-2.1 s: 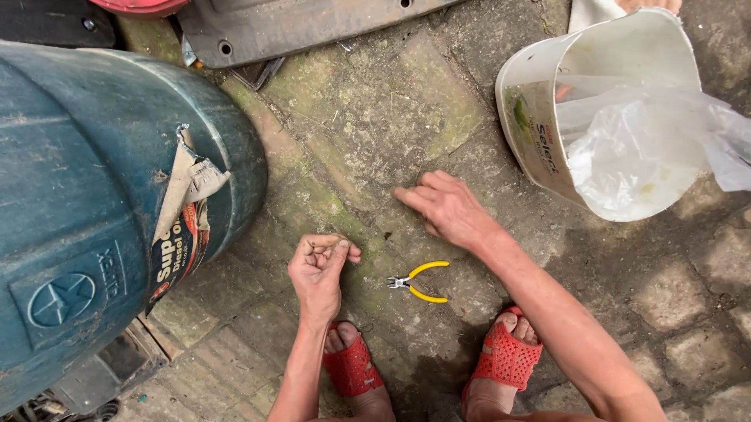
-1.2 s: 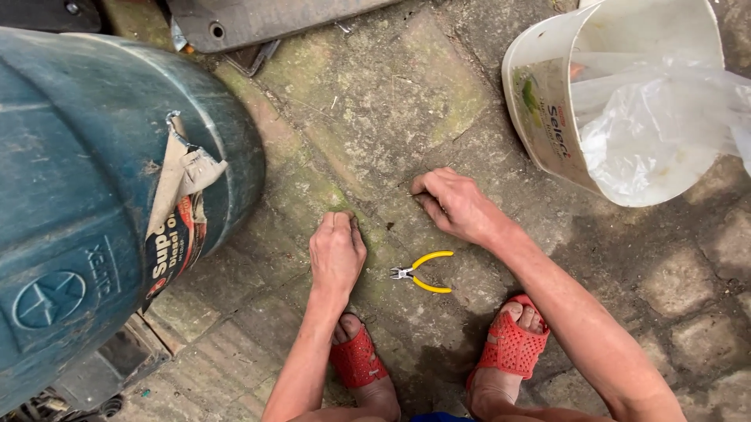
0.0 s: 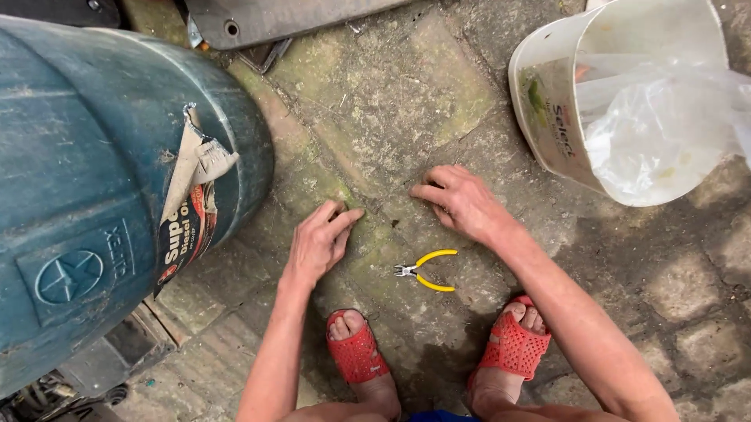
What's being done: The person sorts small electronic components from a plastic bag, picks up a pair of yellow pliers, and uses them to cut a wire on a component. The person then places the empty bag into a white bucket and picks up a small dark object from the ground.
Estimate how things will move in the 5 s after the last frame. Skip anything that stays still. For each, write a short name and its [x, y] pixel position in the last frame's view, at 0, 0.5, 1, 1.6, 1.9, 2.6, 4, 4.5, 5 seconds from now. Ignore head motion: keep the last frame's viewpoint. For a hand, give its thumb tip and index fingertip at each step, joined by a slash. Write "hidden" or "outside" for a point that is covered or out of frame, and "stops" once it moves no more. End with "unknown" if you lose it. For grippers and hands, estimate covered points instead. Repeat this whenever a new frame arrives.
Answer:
bunch of small wire clippings: hidden hidden hidden hidden [326, 238] [365, 210] hidden hidden [328, 244]
left hand: [349, 224]/[360, 220] [352, 218]/[350, 226] [348, 227]/[350, 223] [362, 227]/[354, 226] [337, 238]/[332, 234] [377, 211]/[371, 201] [350, 227]/[352, 220] [365, 226]/[359, 229] [337, 239]/[333, 235]
right hand: [429, 201]/[418, 197] [435, 198]/[427, 201] [433, 199]/[429, 197] [431, 204]/[427, 195] [425, 200]/[421, 198] [415, 207]/[419, 211] [411, 223]/[397, 218] [426, 205]/[422, 195] [419, 210]/[421, 212]

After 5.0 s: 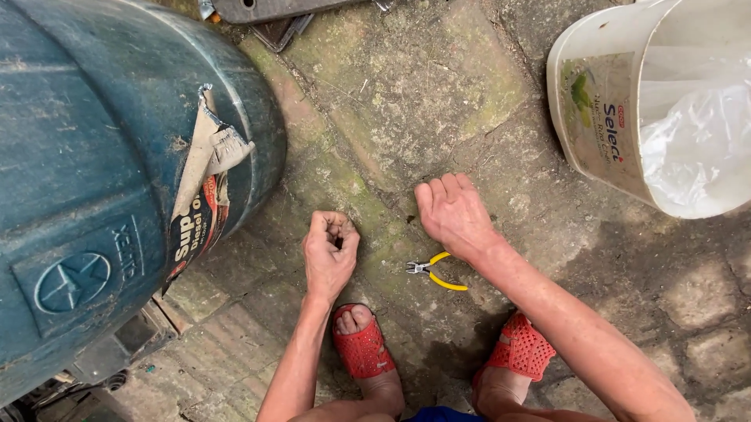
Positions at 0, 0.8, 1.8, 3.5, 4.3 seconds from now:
bunch of small wire clippings: [337, 236] hidden [313, 221] [320, 240] hidden
left hand: [345, 231]/[342, 227] [352, 212]/[354, 203] [325, 209]/[328, 211] [326, 239]/[327, 239] [303, 264]/[298, 256]

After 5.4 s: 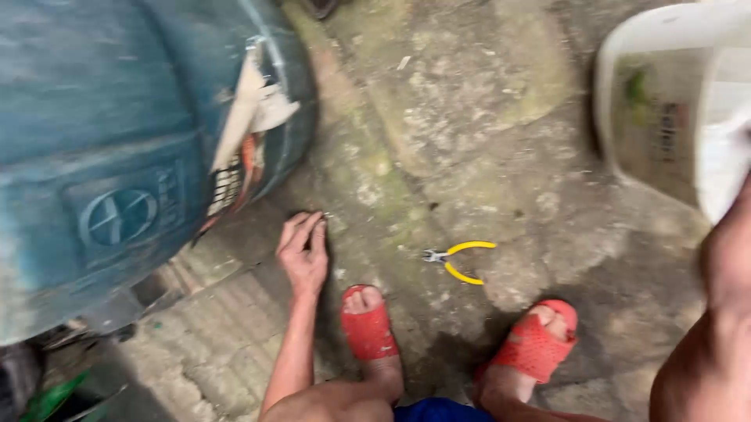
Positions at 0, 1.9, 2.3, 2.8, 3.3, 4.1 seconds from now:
yellow-handled pliers: [456, 260] outside outside hidden outside outside
white plastic bucket: [675, 105] [706, 226] outside hidden [587, 269] [565, 195]
clear plastic bag: [725, 158] hidden outside hidden hidden [626, 148]
left hand: [319, 221]/[320, 212] [313, 218]/[308, 215] [316, 283]/[307, 297] unknown
right hand: [682, 199]/[683, 163] outside outside unknown

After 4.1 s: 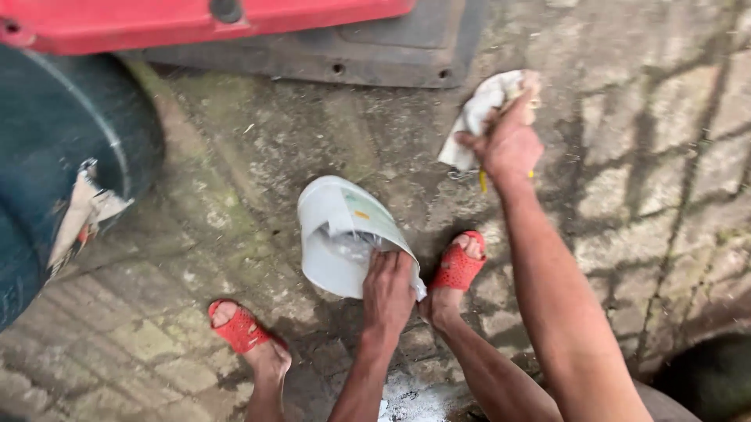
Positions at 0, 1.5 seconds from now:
yellow-handled pliers: [485, 181] [406, 298]
clear plastic bag: [352, 244] [366, 264]
white and peach cloth: [488, 113] [373, 214]
left hand: [399, 286]/[406, 269] outside
right hand: [456, 142]/[535, 92] [397, 261]/[409, 250]

